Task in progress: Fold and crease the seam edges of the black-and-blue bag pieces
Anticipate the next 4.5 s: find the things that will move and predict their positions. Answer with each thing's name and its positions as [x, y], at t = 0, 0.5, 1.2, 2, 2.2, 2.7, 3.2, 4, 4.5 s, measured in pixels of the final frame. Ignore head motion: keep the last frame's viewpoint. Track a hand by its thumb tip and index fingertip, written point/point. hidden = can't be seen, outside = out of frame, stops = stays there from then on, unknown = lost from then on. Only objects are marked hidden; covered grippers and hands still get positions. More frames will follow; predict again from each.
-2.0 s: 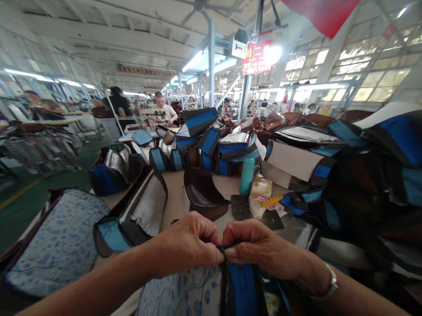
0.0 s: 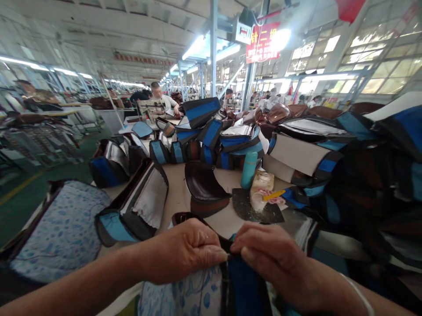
black-and-blue bag piece with patterned lining: [221, 285] [221, 281] [197, 286] [181, 285] [184, 281] [184, 277] [185, 277] [186, 277] [192, 279]
left hand: [232, 257]/[202, 264] [217, 236]/[205, 261] [196, 266]/[180, 253] [196, 257]/[190, 250] [197, 256]/[192, 251] [198, 250]/[194, 250] [193, 248]/[194, 249] [196, 249]/[195, 251] [204, 249]/[204, 252]
right hand: [241, 253]/[231, 259] [235, 262]/[247, 269] [197, 229]/[199, 237] [193, 278]/[207, 248] [200, 268]/[209, 248] [200, 255]/[207, 248] [204, 240]/[209, 247] [205, 230]/[208, 240] [209, 257]/[212, 246]

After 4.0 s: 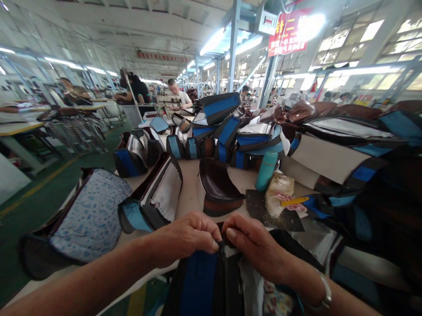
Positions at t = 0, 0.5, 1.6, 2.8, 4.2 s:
black-and-blue bag piece with patterned lining: [207, 281] [215, 284] [213, 281] [215, 282] [217, 288]
left hand: [219, 252]/[216, 253] [226, 254]/[226, 257] [226, 252]/[225, 256] [228, 253]/[223, 253] [230, 254]/[215, 265]
right hand: [227, 232]/[229, 243] [232, 263]/[233, 251] [239, 248]/[239, 249] [241, 252]/[229, 251] [243, 274]/[234, 272]

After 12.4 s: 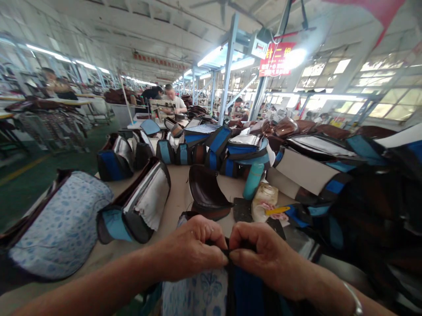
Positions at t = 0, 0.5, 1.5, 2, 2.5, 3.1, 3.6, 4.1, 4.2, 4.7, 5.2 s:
black-and-blue bag piece with patterned lining: [224, 288] [223, 285] [226, 295] [223, 293] outside [174, 312] [176, 310] [178, 306] [177, 306] [171, 310] [185, 313]
left hand: [221, 265]/[221, 267] [230, 231]/[228, 263] [233, 279]/[204, 273] [230, 267]/[201, 276] [189, 308]/[184, 279] [187, 282]/[178, 288] [180, 279]/[181, 285] [181, 272]/[180, 282] [180, 274]/[181, 285] [198, 270]/[171, 285] [190, 285]/[175, 294]
right hand: [233, 262]/[237, 263] [245, 262]/[237, 272] [245, 279]/[255, 285] [242, 228]/[230, 247] outside/[202, 272] [198, 287]/[202, 274] [195, 282]/[198, 265] [204, 267]/[201, 270] [204, 268]/[198, 275] [208, 297]/[191, 285] [196, 282]/[210, 293]

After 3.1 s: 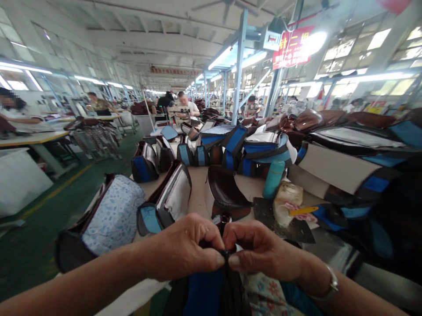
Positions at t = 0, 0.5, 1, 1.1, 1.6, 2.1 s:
black-and-blue bag piece with patterned lining: [211, 290] [212, 289] [213, 287] [212, 286] [208, 288] [221, 292]
left hand: [219, 267]/[212, 271] [213, 264]/[214, 269] [212, 259]/[212, 267] [212, 260]/[213, 269] [228, 257]/[206, 268] [222, 270]/[210, 276]
right hand: [231, 271]/[232, 262] [227, 266]/[228, 254] [232, 257]/[231, 258] [233, 257]/[228, 262] [240, 281]/[223, 271] [228, 267]/[241, 278]

